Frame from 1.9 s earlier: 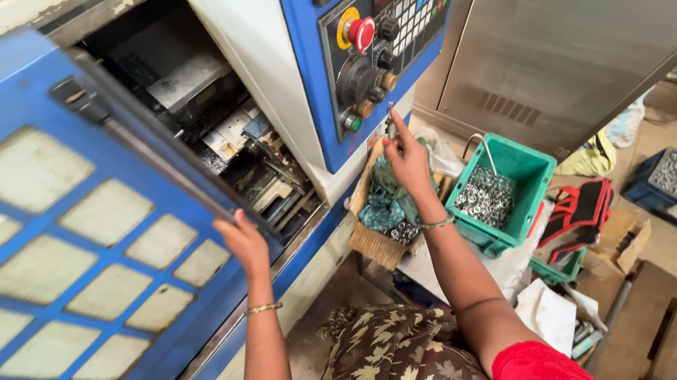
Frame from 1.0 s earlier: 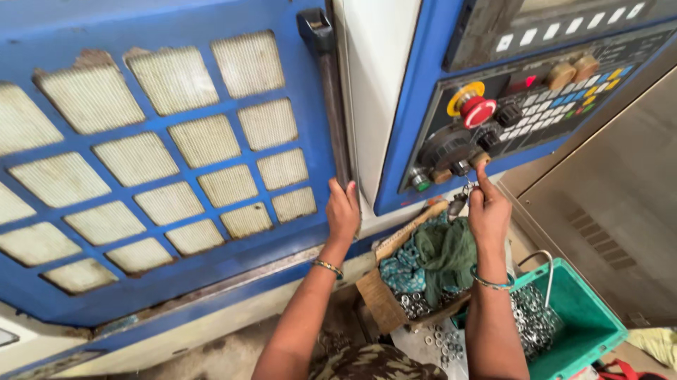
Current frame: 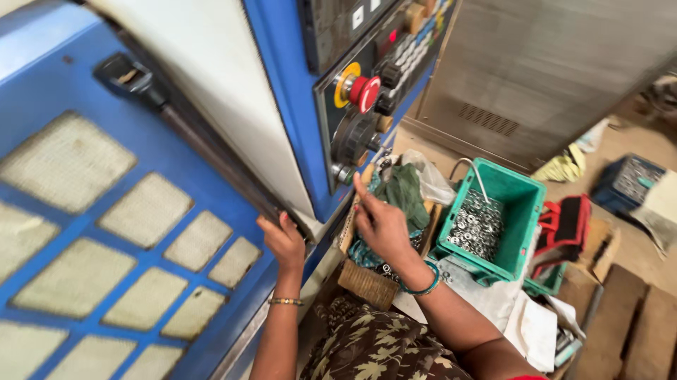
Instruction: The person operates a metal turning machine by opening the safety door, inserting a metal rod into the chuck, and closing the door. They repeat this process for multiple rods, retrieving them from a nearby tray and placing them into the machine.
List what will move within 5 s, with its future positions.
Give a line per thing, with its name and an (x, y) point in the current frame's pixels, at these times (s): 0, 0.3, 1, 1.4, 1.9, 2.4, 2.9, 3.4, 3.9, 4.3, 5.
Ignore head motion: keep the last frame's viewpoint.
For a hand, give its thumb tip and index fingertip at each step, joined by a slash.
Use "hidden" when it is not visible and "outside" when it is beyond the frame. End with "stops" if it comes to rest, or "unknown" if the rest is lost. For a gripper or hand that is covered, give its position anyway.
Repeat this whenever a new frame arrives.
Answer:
blue sliding machine door with pale grid windows: (106, 243) (122, 225) (250, 273) (250, 273) (250, 273) (250, 273) (250, 273) (250, 273) hidden hidden hidden
left hand: (284, 211)/(270, 210) (286, 216)/(274, 213) (350, 264)/(353, 249) (376, 259)/(385, 257) (354, 244)/(364, 242) (361, 257)/(370, 254) (355, 261)/(363, 255) (398, 284)/(399, 286) outside outside outside
right hand: (360, 210)/(358, 175) (349, 218)/(348, 181) (364, 250)/(360, 233) (380, 270)/(376, 249) (365, 254)/(371, 248) (369, 264)/(373, 252) (459, 236)/(474, 224) (514, 312)/(523, 302) outside outside outside

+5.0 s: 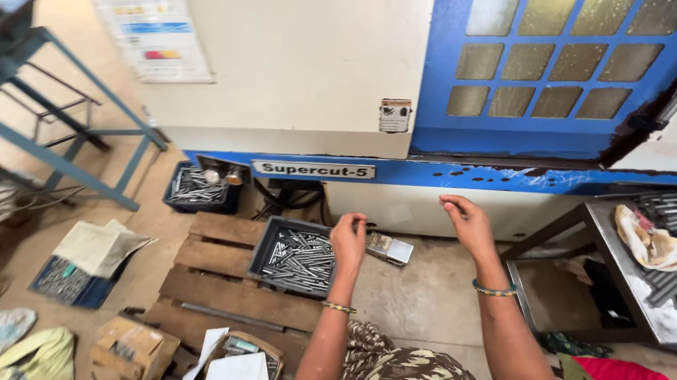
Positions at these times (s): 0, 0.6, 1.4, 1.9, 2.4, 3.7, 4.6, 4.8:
white, yellow and pink rag: (645, 239) (645, 239) (625, 233) (606, 201) (601, 178) outside outside outside
steel rod: hidden hidden hidden hidden hidden (667, 254) (654, 223) (671, 218)
left hand: (361, 221)/(361, 218) (465, 178)/(465, 177) (573, 193)/(578, 190) (623, 199)/(612, 217) (604, 165)/(612, 184) (664, 264)/(649, 256) (667, 227)/(643, 229) (669, 222)/(652, 228)
right hand: (446, 203)/(442, 197) (557, 173)/(555, 169) (648, 228)/(652, 239) (618, 211)/(630, 214) (605, 171)/(614, 165) outside (663, 237)/(673, 217) outside

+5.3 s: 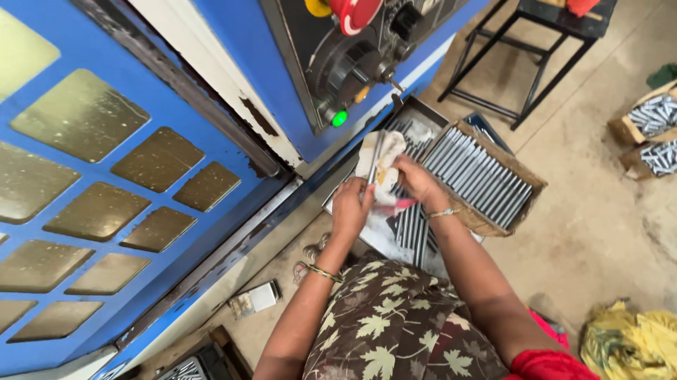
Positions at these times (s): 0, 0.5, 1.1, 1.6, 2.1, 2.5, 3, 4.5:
white, yellow and pink rag: (382, 169) (375, 162) (368, 170) (354, 177) (363, 177) stops
steel rod: (374, 160) (382, 155) (352, 150) (333, 169) (333, 168) (284, 169) (190, 172) (147, 140)
left hand: (372, 187)/(366, 187) (385, 190)/(368, 176) (339, 165)/(328, 153) (299, 154)/(311, 153) (332, 176)/(326, 175) (282, 193)/(285, 196) (30, 242)/(8, 222) (60, 213)/(8, 210)
right hand: (386, 154)/(374, 149) (380, 135)/(363, 139) (361, 149)/(355, 155) (346, 168)/(348, 168) (337, 193)/(334, 183) (278, 199)/(275, 188) (159, 173)/(139, 156) (118, 126)/(109, 107)

